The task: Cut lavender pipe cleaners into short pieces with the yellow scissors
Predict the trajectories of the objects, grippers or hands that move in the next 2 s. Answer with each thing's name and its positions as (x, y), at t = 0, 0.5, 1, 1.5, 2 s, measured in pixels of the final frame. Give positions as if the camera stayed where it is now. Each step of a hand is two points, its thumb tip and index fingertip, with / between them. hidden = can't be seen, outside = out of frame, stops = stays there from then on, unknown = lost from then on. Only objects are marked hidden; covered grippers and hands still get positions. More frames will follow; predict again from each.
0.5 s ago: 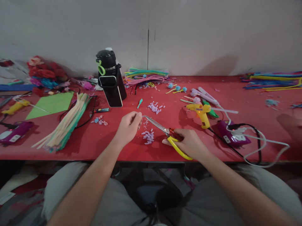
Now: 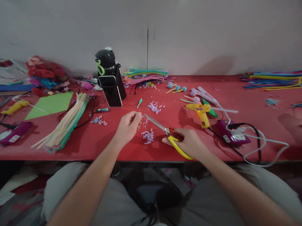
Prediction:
yellow-handled scissors: (170, 134) (172, 130) (175, 129) (175, 130) (181, 130)
left hand: (142, 113)/(141, 122) (145, 119)/(142, 128) (143, 128)/(144, 130) (140, 127)/(145, 126) (139, 125)/(144, 123)
right hand: (163, 141)/(180, 142) (165, 136)/(185, 139) (167, 135)/(188, 137) (169, 137)/(186, 138) (180, 133)/(191, 136)

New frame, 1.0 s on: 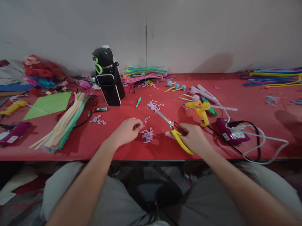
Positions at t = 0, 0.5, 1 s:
yellow-handled scissors: (174, 128) (174, 129) (180, 128)
left hand: (141, 127)/(143, 129) (139, 126)/(144, 125) (138, 124)/(143, 122)
right hand: (166, 133)/(186, 135) (168, 135)/(185, 137) (179, 131)/(190, 135)

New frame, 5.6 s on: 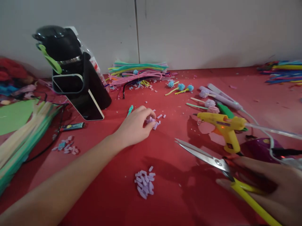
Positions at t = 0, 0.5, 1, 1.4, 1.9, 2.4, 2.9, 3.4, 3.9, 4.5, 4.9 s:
yellow-handled scissors: (227, 171) (224, 168) (199, 163) (189, 153) (187, 152) stops
short lavender pipe cleaner piece: hidden (155, 122) (139, 129) (142, 130) (147, 130) stops
left hand: (153, 122)/(154, 120) (156, 125)/(156, 124) (142, 122)/(133, 138) (141, 123)/(141, 137) (146, 125)/(144, 138) (146, 124)/(145, 136) (142, 122)/(136, 138) (143, 123)/(136, 139) (143, 122)/(136, 139) (145, 122)/(140, 140) (144, 122)/(140, 139)
right hand: (218, 178)/(221, 170) (217, 180)/(222, 175) (190, 172)/(209, 173) (179, 161)/(201, 162) (178, 160)/(201, 162) (179, 158)/(201, 161) (177, 161)/(202, 162) (177, 160)/(202, 162) (177, 162)/(198, 161) stops

